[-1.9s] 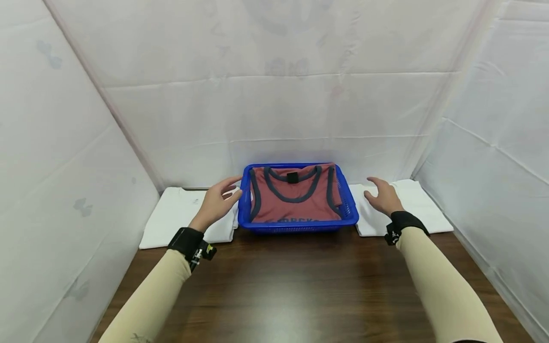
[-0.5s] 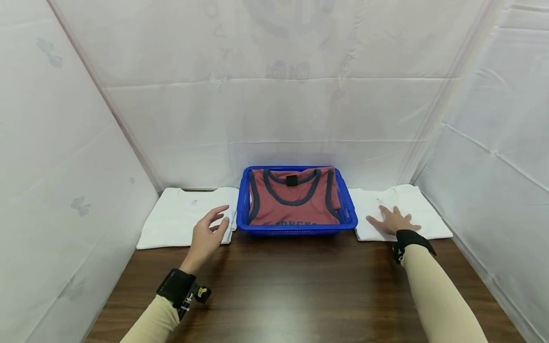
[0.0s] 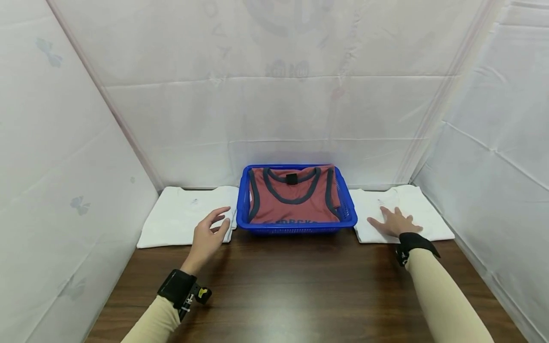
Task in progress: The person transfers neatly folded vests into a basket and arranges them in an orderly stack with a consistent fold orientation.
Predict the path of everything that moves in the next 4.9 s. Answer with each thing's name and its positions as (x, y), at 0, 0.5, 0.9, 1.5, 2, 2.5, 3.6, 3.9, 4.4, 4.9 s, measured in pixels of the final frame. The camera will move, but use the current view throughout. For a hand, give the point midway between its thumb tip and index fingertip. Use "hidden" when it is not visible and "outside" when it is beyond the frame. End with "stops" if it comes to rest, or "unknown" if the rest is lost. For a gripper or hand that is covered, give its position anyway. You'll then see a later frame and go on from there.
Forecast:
folded white vest: (401, 214) (403, 223) (404, 232) (405, 242) (402, 242) (402, 243) (397, 264) (393, 272) (381, 277) (367, 279)
left hand: (222, 214) (223, 215) (224, 215) (225, 215) (224, 214) (224, 217) (223, 226) (223, 225) (224, 228) (226, 229)
right hand: (371, 214) (372, 222) (374, 232) (377, 240) (399, 215) (396, 216) (394, 234) (390, 238) (386, 243) (384, 242)

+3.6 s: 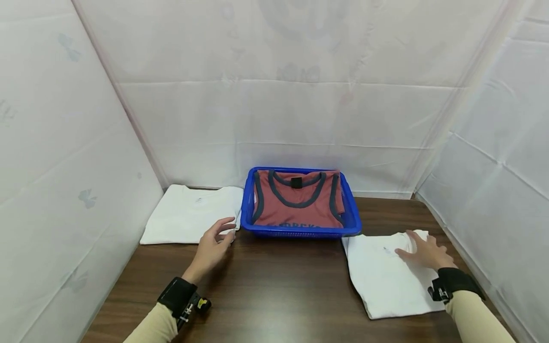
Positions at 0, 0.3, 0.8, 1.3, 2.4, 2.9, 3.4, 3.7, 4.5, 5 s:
folded white vest: (400, 272) (396, 280) (383, 285) (369, 286) (333, 288) (319, 288) (312, 290) (310, 291) (307, 289) (305, 287)
left hand: (227, 226) (227, 225) (228, 228) (230, 229) (239, 240) (243, 243) (248, 244) (251, 242) (259, 255) (256, 253)
right hand: (397, 242) (394, 245) (390, 251) (387, 249) (357, 253) (345, 253) (339, 254) (337, 252) (335, 251) (335, 258)

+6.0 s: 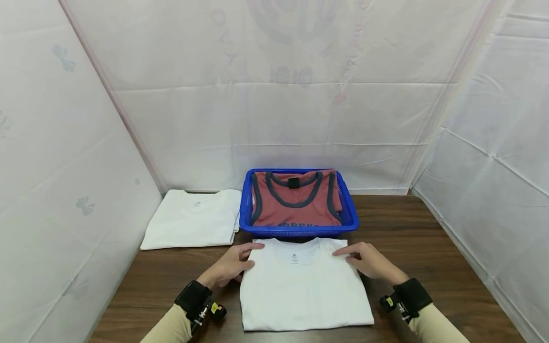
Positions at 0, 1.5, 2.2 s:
folded white vest: (304, 284) (300, 276) (299, 253)
left hand: (252, 256) (245, 254) (241, 229)
right hand: (334, 258) (341, 251) (348, 231)

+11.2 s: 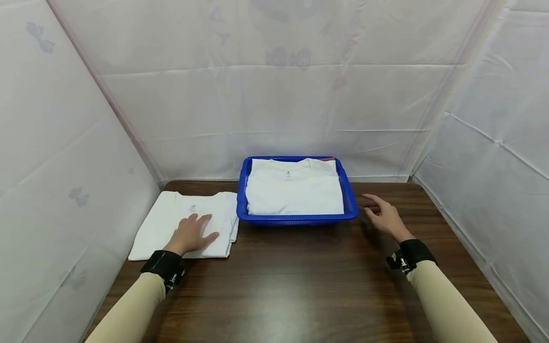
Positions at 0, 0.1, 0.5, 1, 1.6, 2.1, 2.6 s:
folded white vest: (186, 225) (185, 228) (185, 240) (185, 244) (191, 244) stops
left hand: (206, 227) (206, 229) (208, 238) (203, 233) (180, 211) (181, 216) (180, 220)

